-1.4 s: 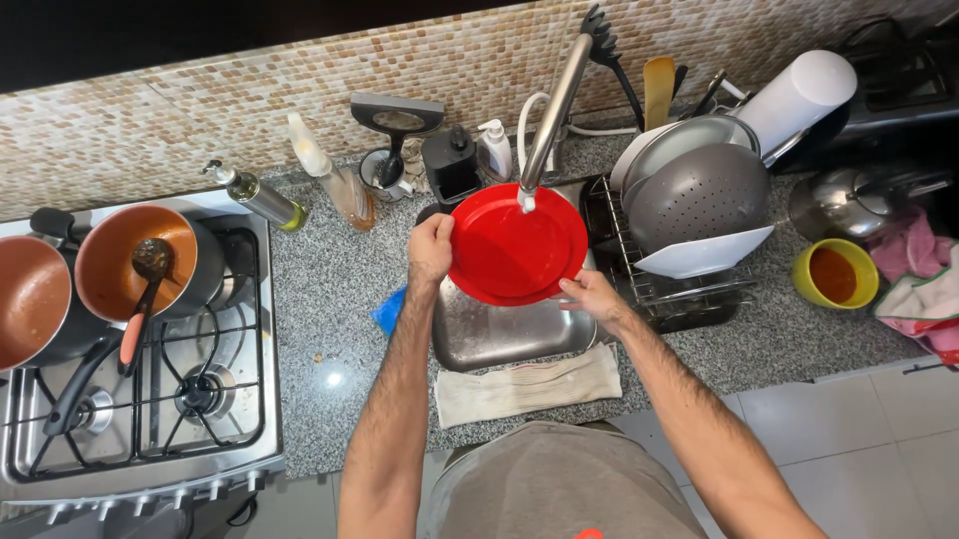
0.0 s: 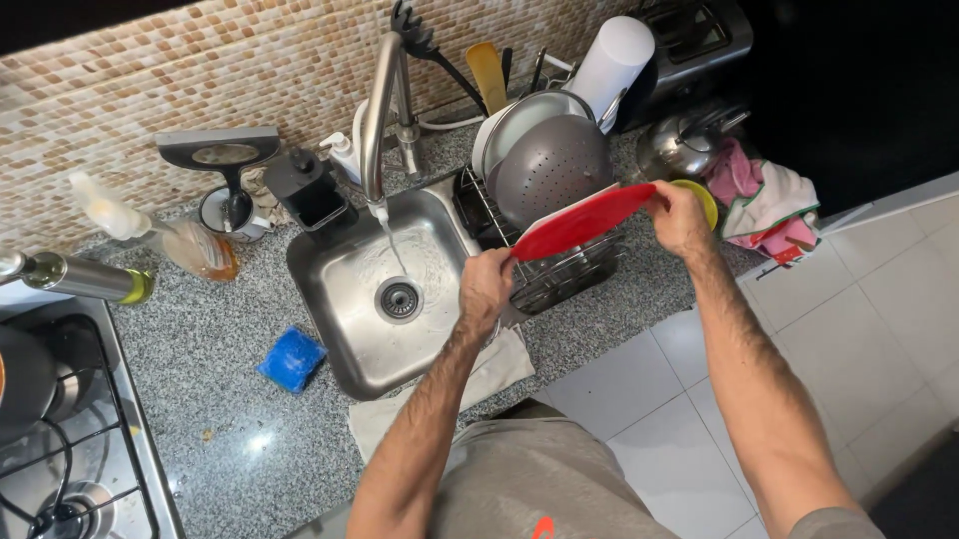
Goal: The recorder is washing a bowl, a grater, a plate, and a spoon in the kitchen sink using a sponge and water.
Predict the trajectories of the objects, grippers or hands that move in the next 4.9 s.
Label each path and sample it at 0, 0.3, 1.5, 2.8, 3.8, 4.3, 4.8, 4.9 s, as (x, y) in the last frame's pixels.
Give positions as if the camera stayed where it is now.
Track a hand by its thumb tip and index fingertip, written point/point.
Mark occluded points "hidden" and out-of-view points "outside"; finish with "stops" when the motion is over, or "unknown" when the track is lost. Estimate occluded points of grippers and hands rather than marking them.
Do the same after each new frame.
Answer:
red plate: (584, 222) (584, 230) (587, 241) stops
black spoon with orange handle: hidden hidden outside (345, 302) (358, 300) (360, 303) (372, 280) (370, 280)
left hand: (517, 259)/(520, 261) (519, 265)/(521, 263) outside (349, 332)/(342, 335) (356, 329)/(352, 329) (357, 332)/(350, 324) (372, 297)/(366, 298) (370, 297)/(364, 299)
right hand: (650, 203)/(637, 192) (639, 211)/(636, 190) (323, 386)/(313, 368) (413, 340)/(416, 329) (428, 352)/(429, 339) (424, 335)/(423, 324) (442, 340)/(442, 327) (443, 341)/(442, 328)

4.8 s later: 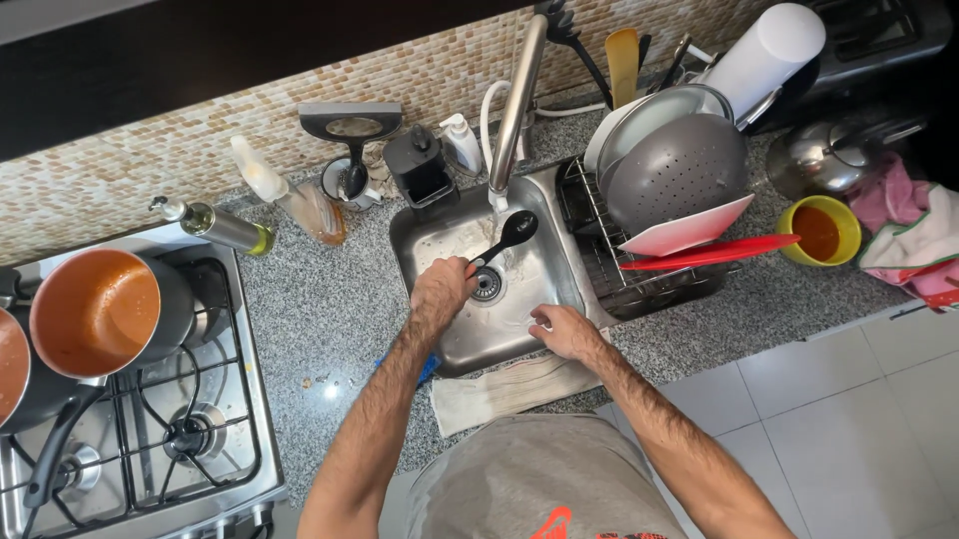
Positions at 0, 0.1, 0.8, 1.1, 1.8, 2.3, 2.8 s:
black spoon with orange handle: (479, 260) (478, 260) (464, 273) (458, 275) (474, 284) (462, 284) (462, 282)
left hand: (475, 277)/(467, 276) (474, 276)/(466, 277) (456, 296)/(447, 297) (447, 298)/(438, 300) (454, 311)/(458, 285) (437, 325)/(447, 298) (432, 324)/(442, 294)
right hand: (534, 330)/(535, 317) (535, 330)/(535, 318) (535, 334)/(535, 321) (530, 336)/(532, 321) (493, 246)/(486, 257) (487, 218)/(479, 229) (492, 210)/(482, 230)

